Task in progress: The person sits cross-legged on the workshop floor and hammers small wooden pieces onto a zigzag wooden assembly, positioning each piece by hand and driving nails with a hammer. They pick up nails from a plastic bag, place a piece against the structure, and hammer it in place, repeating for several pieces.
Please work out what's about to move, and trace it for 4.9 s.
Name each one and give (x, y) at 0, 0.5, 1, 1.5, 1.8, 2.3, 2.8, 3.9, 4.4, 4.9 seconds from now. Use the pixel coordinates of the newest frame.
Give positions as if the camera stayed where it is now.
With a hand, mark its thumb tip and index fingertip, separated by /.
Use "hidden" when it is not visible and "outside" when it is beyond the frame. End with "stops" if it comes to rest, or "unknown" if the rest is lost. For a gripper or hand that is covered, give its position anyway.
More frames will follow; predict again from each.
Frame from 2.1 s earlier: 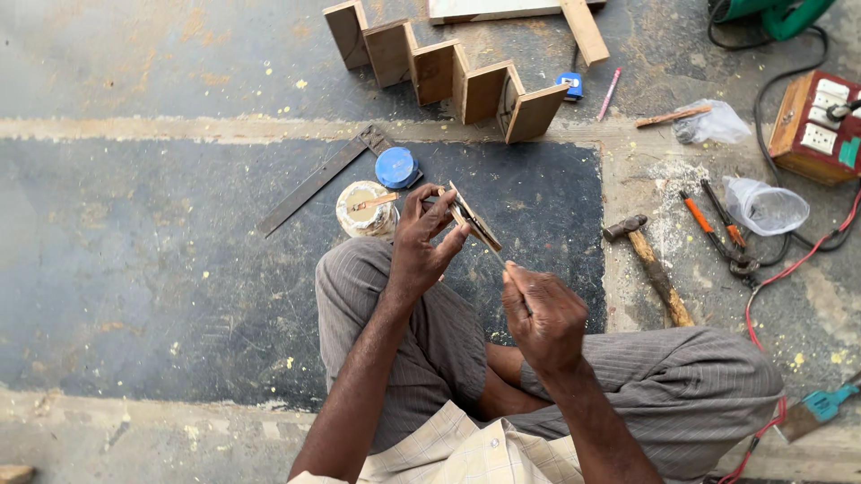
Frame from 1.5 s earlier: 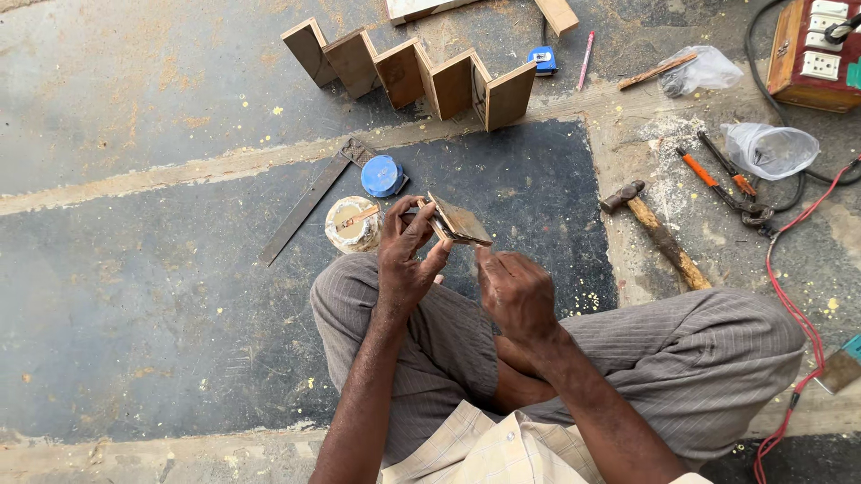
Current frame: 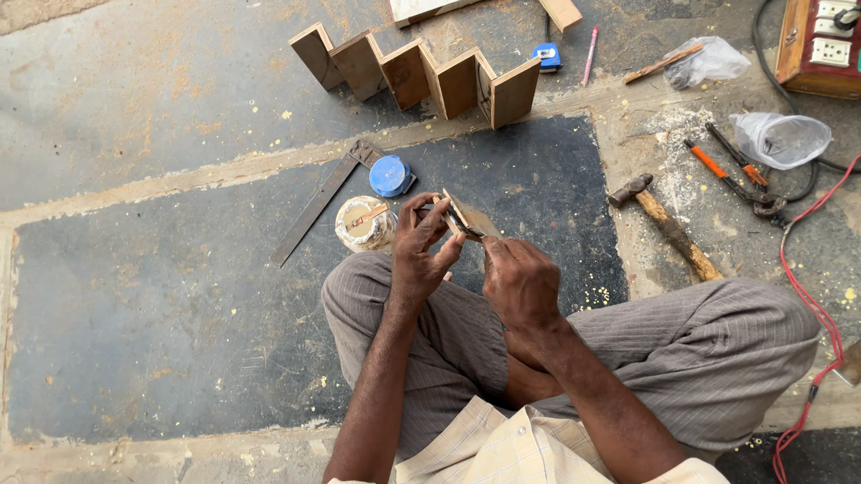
small rectangular plywood piece: (470, 219) (473, 216) (476, 215) (478, 222) (485, 230) (485, 228) (482, 228) (478, 231) (479, 232) (454, 215)
thin metal knife blade: (470, 233) (469, 226) (479, 229) (490, 241) (489, 248) (491, 243) (488, 245) (489, 249) (492, 253) (547, 294)
left hand: (462, 234)/(448, 198) (470, 237)/(455, 199) (473, 237)/(458, 198) (463, 231)/(451, 197) (470, 236)/(460, 204) (481, 247)/(472, 206) (475, 247)/(464, 210) (468, 238)/(459, 205) (459, 233)/(448, 203) (427, 215)/(414, 190)
right hand: (485, 250)/(487, 233) (479, 242)/(484, 231) (491, 243)/(496, 231) (504, 260)/(507, 254) (500, 270)/(503, 266) (501, 262)/(504, 253) (500, 266)/(502, 257) (502, 268)/(503, 263) (509, 276)/(512, 271) (572, 315)/(574, 310)

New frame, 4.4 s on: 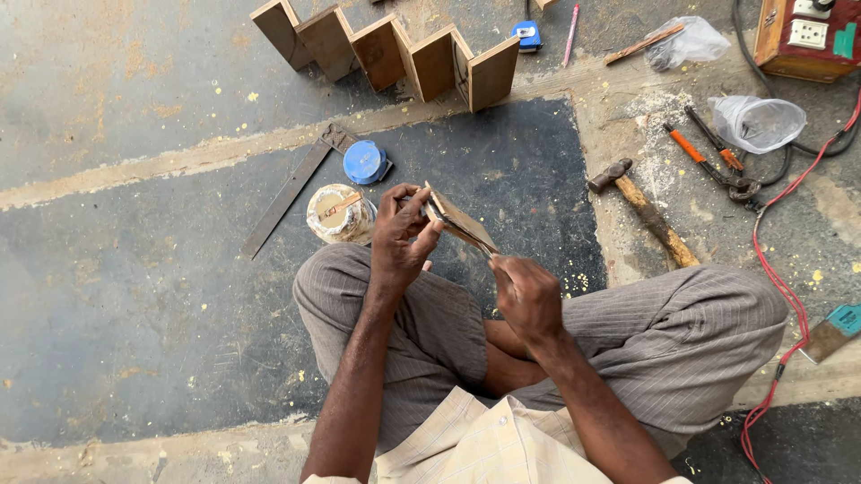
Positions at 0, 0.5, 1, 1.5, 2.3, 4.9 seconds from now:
small rectangular plywood piece: (460, 221) (434, 203) (431, 226) (425, 235) (483, 231) hidden
thin metal knife blade: (474, 242) (530, 284) (634, 283) outside (391, 143) hidden
left hand: (439, 222)/(427, 190) (405, 203)/(391, 177) (387, 216)/(386, 196) (384, 220)/(382, 207) (455, 216)/(447, 208) unknown
right hand: (491, 265)/(494, 260) (555, 305)/(557, 299) (668, 329)/(661, 312) outside (408, 148)/(413, 141) outside

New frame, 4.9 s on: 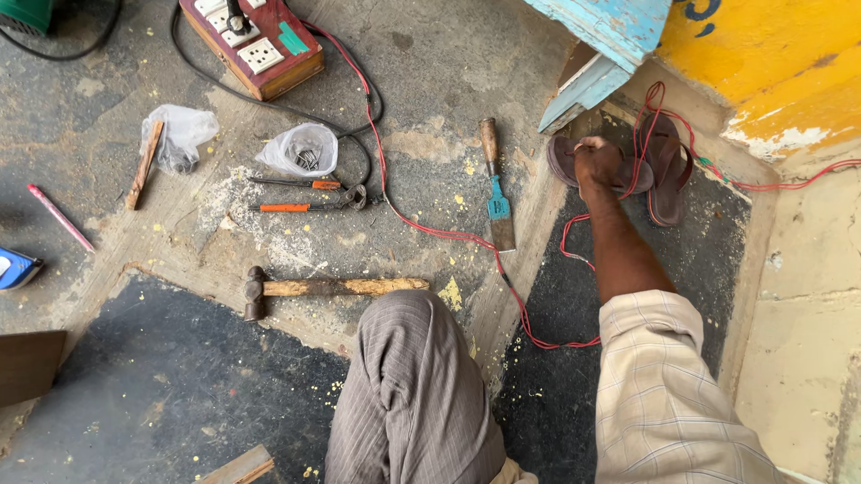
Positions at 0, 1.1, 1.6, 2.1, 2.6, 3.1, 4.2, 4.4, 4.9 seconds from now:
small rectangular plywood piece: hidden (228, 461) (214, 473) outside (153, 416) (156, 403) stops
crumpled plastic bag of nails: (179, 137) (179, 137) (179, 137) (179, 137) (179, 137) (179, 137) (156, 159) (184, 237) (208, 222)

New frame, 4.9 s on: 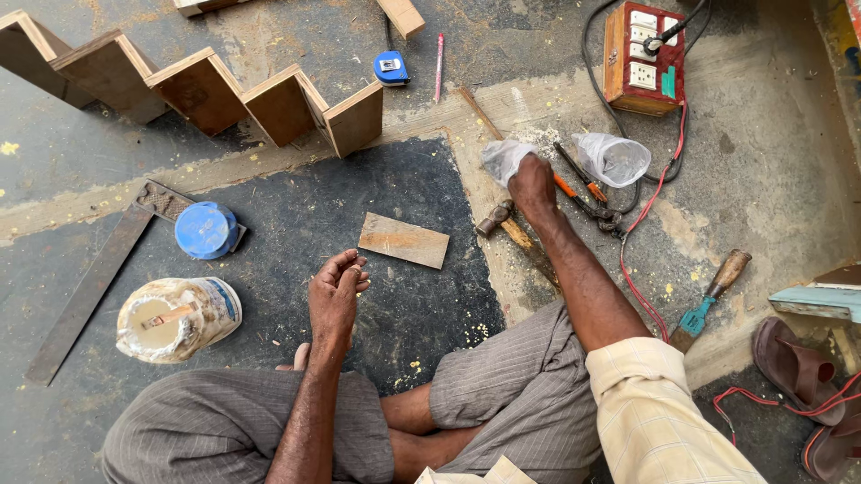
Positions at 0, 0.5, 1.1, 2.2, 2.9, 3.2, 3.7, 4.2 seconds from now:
wooden-handled hammer: (525, 243) (525, 243) (525, 243) (525, 243) (525, 243) (525, 243) (522, 235) (437, 235)
left hand: (352, 266)/(353, 250) (357, 261)/(357, 247) (401, 264)/(403, 260) (396, 265)/(395, 256) (348, 243)/(345, 240) (353, 225)/(349, 217) (356, 219)/(355, 213) (359, 223)/(358, 215)
right hand: (516, 164)/(515, 165) (536, 150)/(541, 144) (414, 262)/(409, 267) (413, 250)/(406, 225) (377, 268)/(378, 215) (443, 227)/(450, 201) (510, 241)/(528, 218) (432, 235)/(425, 201)

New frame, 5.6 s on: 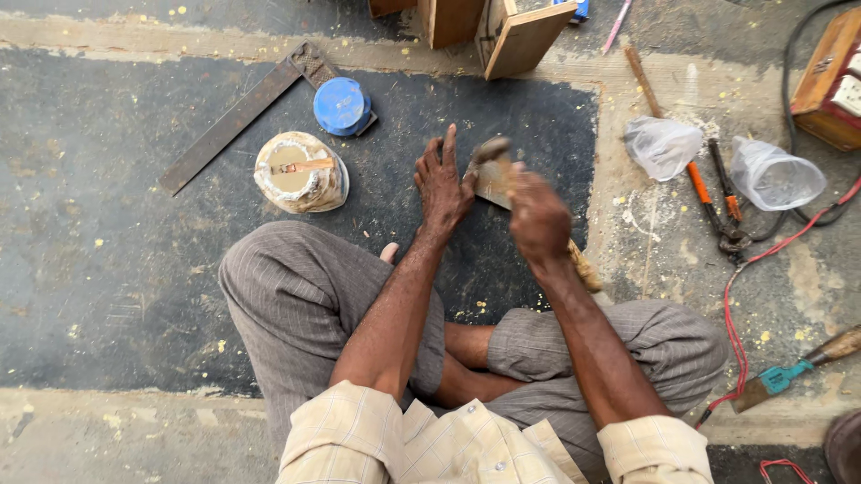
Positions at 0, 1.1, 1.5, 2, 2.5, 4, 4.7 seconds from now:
small rectangular plywood piece: (503, 187) (511, 190) (519, 179) stops
wooden-handled hammer: (537, 211) (529, 299) stops
left hand: (476, 175)/(450, 119) (483, 194)/(471, 163) (494, 177)/(493, 163) (505, 197)/(502, 177) (504, 207)/(500, 189) (499, 194)/(498, 182) (517, 205)/(517, 195)
right hand: (512, 186)/(514, 164) (532, 250)/(534, 237) (653, 142)/(654, 142) (659, 141)/(661, 136) (685, 137)/(685, 145) (651, 116)/(641, 105) (524, 202)/(514, 201)

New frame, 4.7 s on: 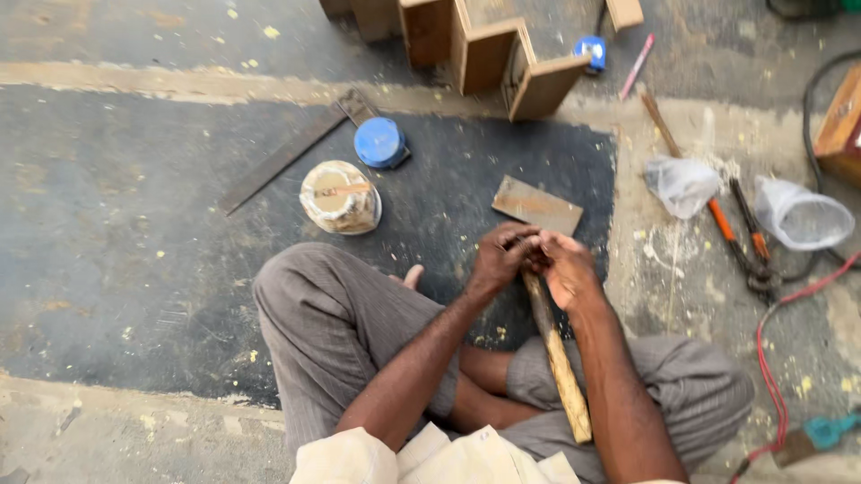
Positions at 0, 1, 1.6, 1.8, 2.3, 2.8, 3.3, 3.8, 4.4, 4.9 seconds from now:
small rectangular plywood piece: (537, 207) (538, 210) (532, 212) (538, 210) (538, 211) (536, 211) (538, 210) (532, 214) (512, 201) (512, 201)
wooden-handled hammer: (552, 336) (590, 215) (568, 226) (568, 238) (568, 238) (563, 241) (561, 245) (569, 318) (563, 323) (563, 323)
left hand: (537, 237)/(538, 228) (502, 201)/(502, 196) (502, 203)/(501, 198) (501, 202)/(503, 197) (499, 211)/(485, 171) (493, 215)/(482, 165) (495, 215)/(475, 163) (498, 198)/(495, 190) (508, 225)/(509, 210) (516, 246)/(519, 231)
right hand: (544, 235)/(535, 234) (577, 227)/(594, 188) (558, 238)/(566, 202) (548, 240)/(549, 212) (549, 234)/(553, 212) (546, 241)/(543, 217) (539, 245)/(539, 219) (567, 279)/(562, 282) (679, 186)/(686, 180) (697, 185)/(701, 176)

